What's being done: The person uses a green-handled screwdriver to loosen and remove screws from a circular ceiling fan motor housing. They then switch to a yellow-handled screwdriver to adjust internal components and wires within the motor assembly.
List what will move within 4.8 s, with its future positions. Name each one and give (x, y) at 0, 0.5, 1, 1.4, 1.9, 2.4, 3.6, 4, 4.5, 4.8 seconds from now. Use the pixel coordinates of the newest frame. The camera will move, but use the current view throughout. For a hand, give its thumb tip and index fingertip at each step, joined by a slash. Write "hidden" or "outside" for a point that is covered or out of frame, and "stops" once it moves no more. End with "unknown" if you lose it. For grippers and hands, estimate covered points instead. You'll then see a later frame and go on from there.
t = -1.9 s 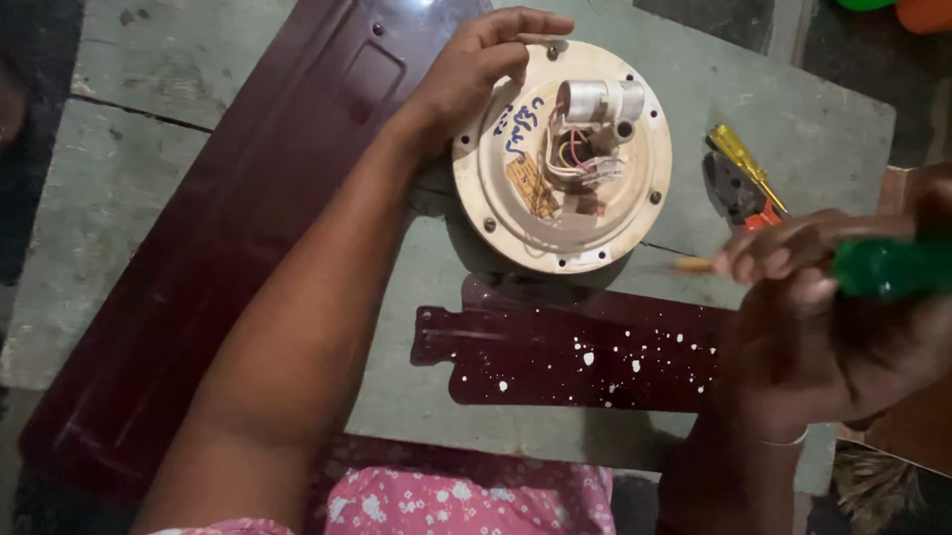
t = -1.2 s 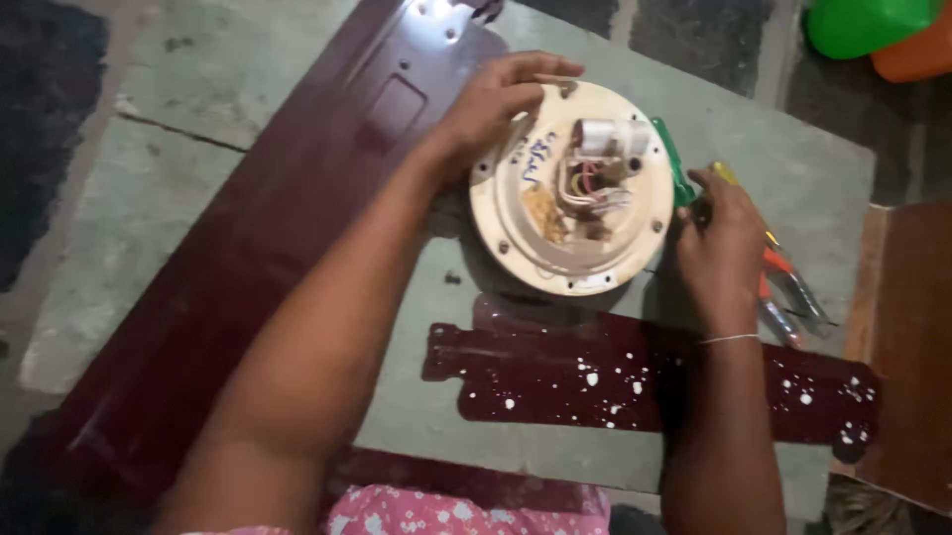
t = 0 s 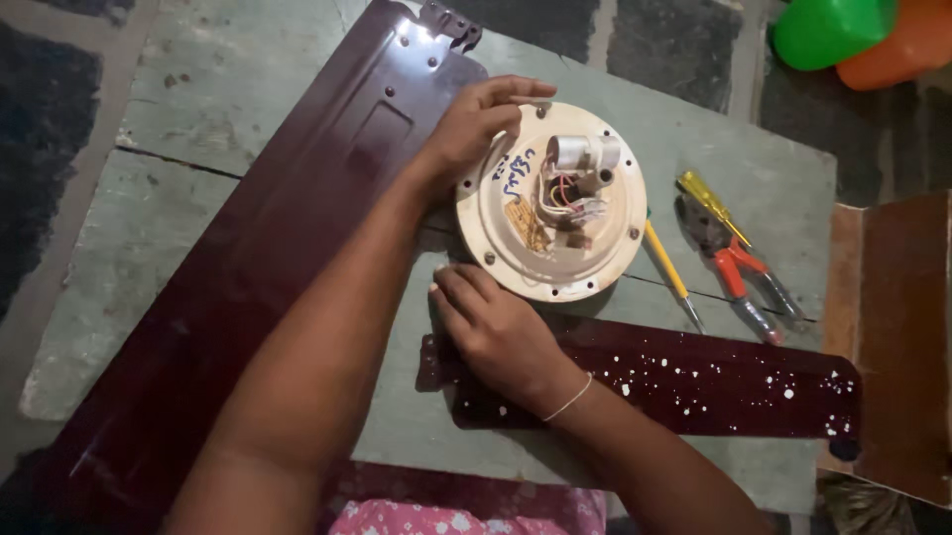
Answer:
translucent yellow-handled screwdriver: (716, 210) (716, 210) (716, 210) (716, 210) (716, 210) (716, 210) (716, 210) (740, 214) (736, 212) (797, 179)
small dark screw: (439, 301) (439, 301) hidden hidden hidden (769, 211) hidden hidden hidden hidden
left hand: (515, 122)/(549, 91) (510, 125)/(545, 96) (510, 126)/(544, 94) (527, 124)/(552, 101) (453, 135)/(480, 104) (507, 132)/(532, 102) (532, 84)/(545, 81) (524, 75)/(539, 73) (536, 89)/(550, 85) (543, 118)/(568, 100)
right hand: (458, 326)/(440, 283) (484, 313)/(458, 286) (449, 338)/(422, 304) (516, 284)/(511, 255) (712, 208)/(716, 200) (758, 200)/(765, 193) (778, 212)/(787, 199) (757, 235)/(754, 206) (757, 237)/(746, 199) (783, 213)/(791, 183)

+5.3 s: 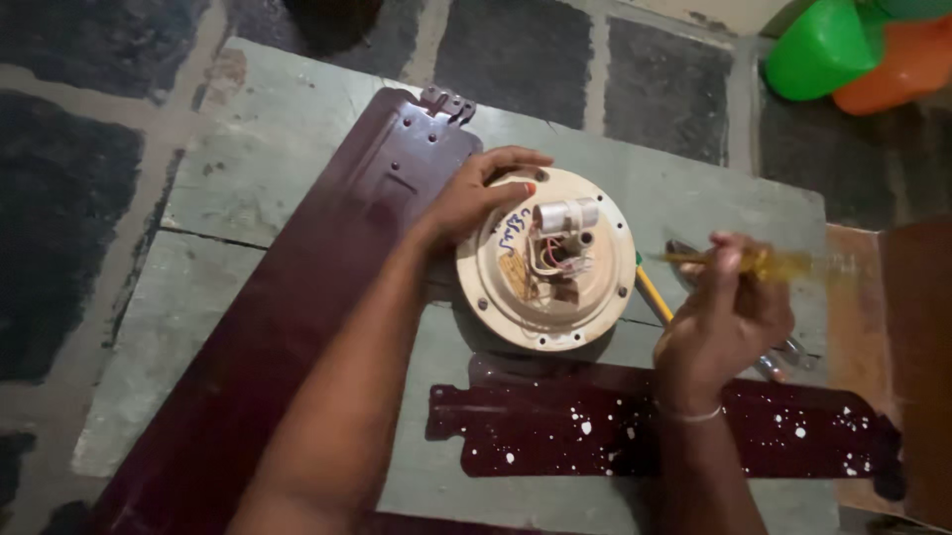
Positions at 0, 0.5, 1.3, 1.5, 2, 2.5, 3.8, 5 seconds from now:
translucent yellow-handled screwdriver: (762, 263) (637, 306) (670, 329) (658, 324) (650, 318) (641, 316) (641, 316) (605, 325)
fan motor shaft assembly with capacitor and wires: (562, 238) (555, 239) (581, 240) (582, 240) (583, 252) (582, 251) (578, 244) (584, 239)
left hand: (531, 192)/(548, 164) (540, 252)/(557, 200) (546, 212)/(547, 205) (538, 227)/(552, 203) (541, 241)/(557, 205) (534, 256)/(558, 215) stops
right hand: (723, 250)/(721, 244) (648, 278)/(660, 275) (637, 299)/(623, 277) (621, 297)/(620, 279) (615, 291)/(616, 278) (601, 285)/(614, 274) (619, 285)/(632, 284) (584, 307)/(597, 304)

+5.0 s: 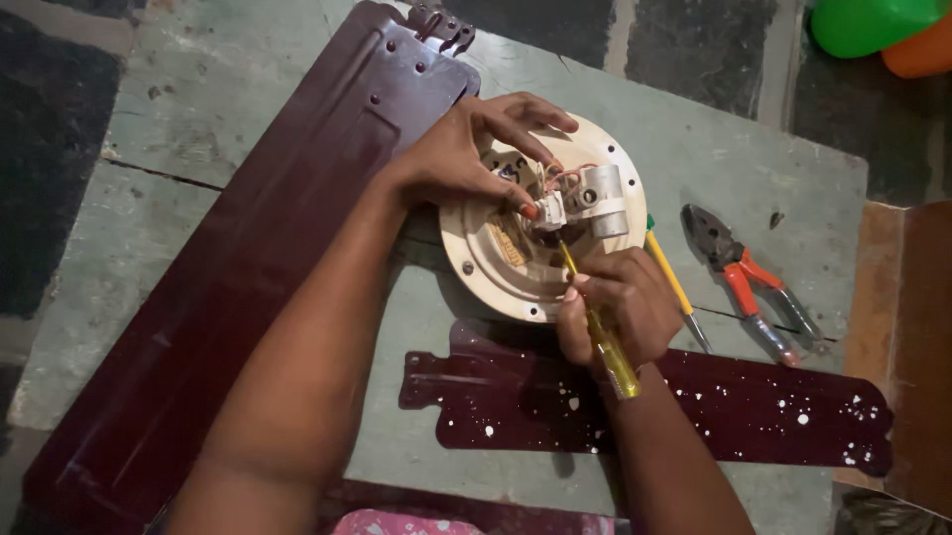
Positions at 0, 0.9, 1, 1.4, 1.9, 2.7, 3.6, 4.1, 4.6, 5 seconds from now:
translucent yellow-handled screwdriver: (592, 315) (598, 315) (606, 319) (602, 327) (610, 330) (605, 321) (626, 306) (622, 303) stops
left hand: (523, 221)/(552, 169) (524, 219)/(547, 170) (523, 219)/(546, 171) (522, 214)/(535, 180) (526, 217)/(535, 182) (523, 215)/(532, 181) (531, 207)/(545, 171) stops
right hand: (574, 280)/(589, 277) (578, 282)/(591, 274) (585, 287)/(598, 282) (583, 289)/(601, 287) (590, 288)/(600, 287) (581, 287)/(593, 282) (607, 276)/(614, 270) (602, 271)/(610, 264) (595, 274)/(604, 268) (598, 266)/(606, 259)

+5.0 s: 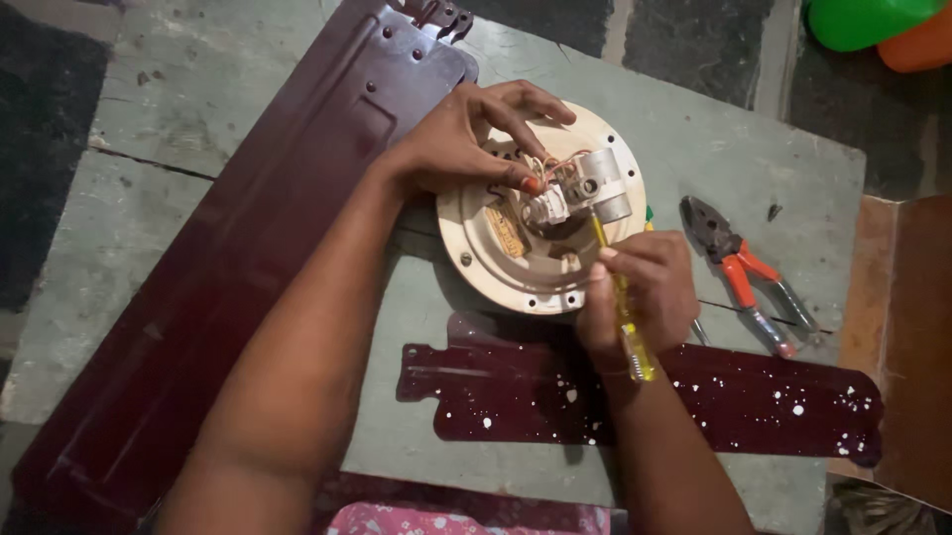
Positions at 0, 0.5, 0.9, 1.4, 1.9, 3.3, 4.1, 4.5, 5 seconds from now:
translucent yellow-handled screwdriver: (620, 293) (601, 304) (612, 297) (612, 299) (615, 298) (610, 299) (618, 294) stops

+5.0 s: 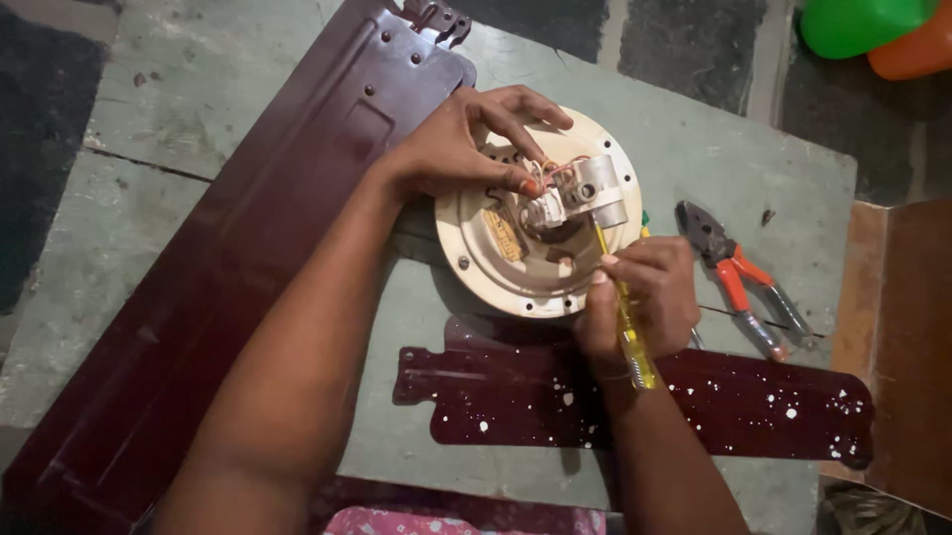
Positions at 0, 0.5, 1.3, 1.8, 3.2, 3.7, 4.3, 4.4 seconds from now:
translucent yellow-handled screwdriver: (622, 300) (617, 302) (619, 297) (611, 299) (613, 298) (619, 295) (602, 304) (609, 300)
right hand: (606, 272)/(613, 260) (598, 274)/(607, 265) (601, 272)/(610, 259) (592, 267)/(600, 261) stops

